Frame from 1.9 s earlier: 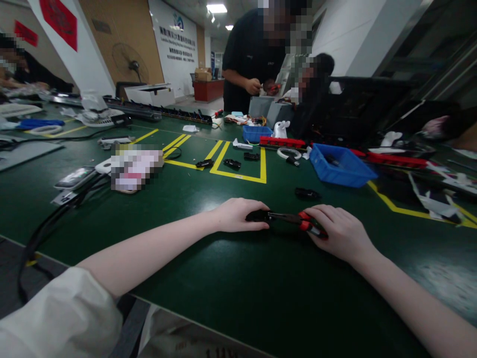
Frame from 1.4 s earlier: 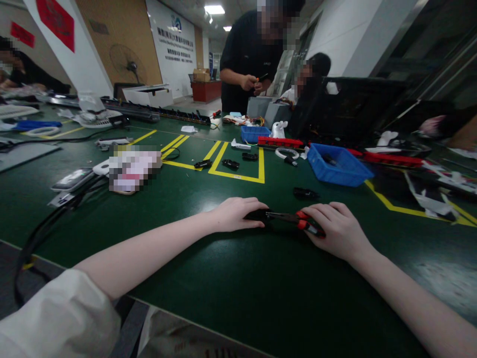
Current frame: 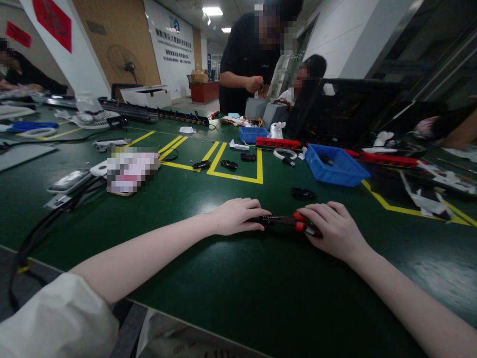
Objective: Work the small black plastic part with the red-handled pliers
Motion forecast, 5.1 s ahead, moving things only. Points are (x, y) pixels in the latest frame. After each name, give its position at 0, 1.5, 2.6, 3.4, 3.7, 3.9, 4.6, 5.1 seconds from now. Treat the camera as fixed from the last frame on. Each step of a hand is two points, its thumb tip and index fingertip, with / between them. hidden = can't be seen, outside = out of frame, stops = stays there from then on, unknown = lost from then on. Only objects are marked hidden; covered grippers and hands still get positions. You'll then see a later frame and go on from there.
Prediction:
left hand: (263, 228)/(271, 215) (259, 224)/(270, 216) (264, 240)/(267, 214) (264, 239)/(267, 216) (266, 239)/(267, 212) (265, 240)/(268, 206) (265, 242)/(261, 219) (264, 229)/(260, 216)
right hand: (309, 224)/(296, 211) (302, 225)/(299, 211) (301, 227)/(297, 211) (302, 229)/(295, 214) (301, 229)/(297, 215) (300, 231)/(294, 217) (302, 238)/(299, 221) (303, 233)/(301, 217)

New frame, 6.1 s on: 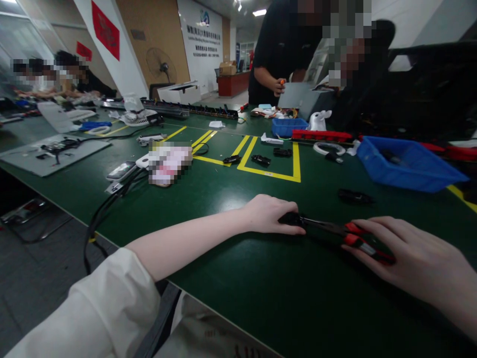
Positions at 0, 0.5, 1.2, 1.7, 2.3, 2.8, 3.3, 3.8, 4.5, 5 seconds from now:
red-handled needle-nose pliers: (344, 233) (355, 226) (381, 239) (371, 246) (353, 206) (344, 219) (346, 220) (334, 222) (329, 224) (328, 228)
left hand: (305, 233)/(292, 217) (305, 234)/(295, 220) (307, 235)/(296, 221) (307, 236)/(297, 221) (309, 235)/(296, 221) (308, 236)/(295, 223) (309, 233)/(310, 216) (308, 237)/(304, 224) (307, 239)/(305, 226) (305, 241)/(296, 228)
right hand: (353, 246)/(355, 223) (364, 235)/(372, 214) (375, 239)/(362, 214) (367, 246)/(357, 235) (357, 199)/(355, 206) (351, 210)/(339, 211) (350, 211)/(343, 213) (338, 214)/(335, 217) (332, 215)/(333, 222) (317, 222)/(331, 229)

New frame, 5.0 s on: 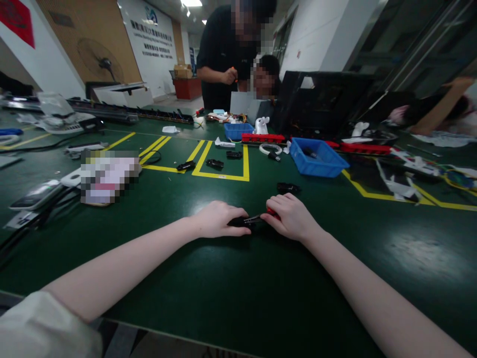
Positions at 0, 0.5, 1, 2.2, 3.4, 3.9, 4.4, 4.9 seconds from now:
red-handled needle-nose pliers: (267, 216) (266, 212) (266, 213) (266, 211) (268, 209) (269, 204) (274, 202) (281, 206)
left hand: (249, 232)/(244, 221) (248, 229)/(247, 216) (247, 230)/(245, 210) (250, 227)/(246, 212) unknown
right hand: (258, 213)/(270, 216) (259, 208)/(269, 215) (254, 219)/(270, 214) (261, 214)/(271, 214) (261, 212)/(271, 209) (261, 207)/(272, 204) (269, 207)/(273, 197) (285, 215)/(284, 201)

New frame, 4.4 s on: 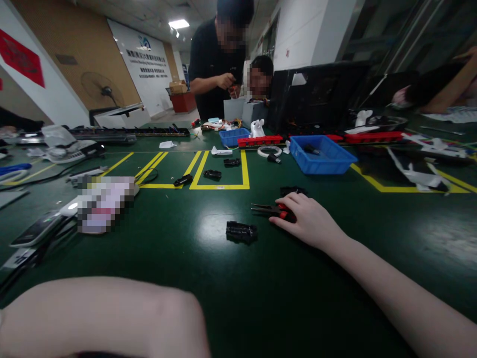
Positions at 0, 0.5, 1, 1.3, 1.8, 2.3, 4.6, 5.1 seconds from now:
red-handled needle-nose pliers: (278, 211) (286, 214) (283, 229) (280, 230) (281, 236) (283, 232) (283, 237) (280, 237)
right hand: (272, 217)/(276, 205) (291, 224)/(289, 208) (292, 237)/(279, 216) (290, 238)/(275, 216) (289, 243)/(281, 222) (289, 240)/(285, 220) (288, 246)/(282, 226) (285, 246)/(281, 226)

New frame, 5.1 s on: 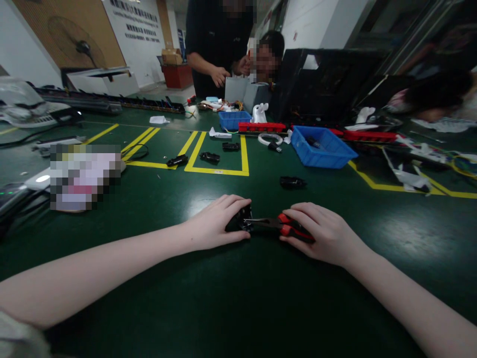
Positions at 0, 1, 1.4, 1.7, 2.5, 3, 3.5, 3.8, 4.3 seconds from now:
left hand: (249, 235)/(255, 202) (245, 241)/(255, 212) (248, 239)/(252, 210) (246, 234)/(253, 212) (242, 228)/(250, 221) stops

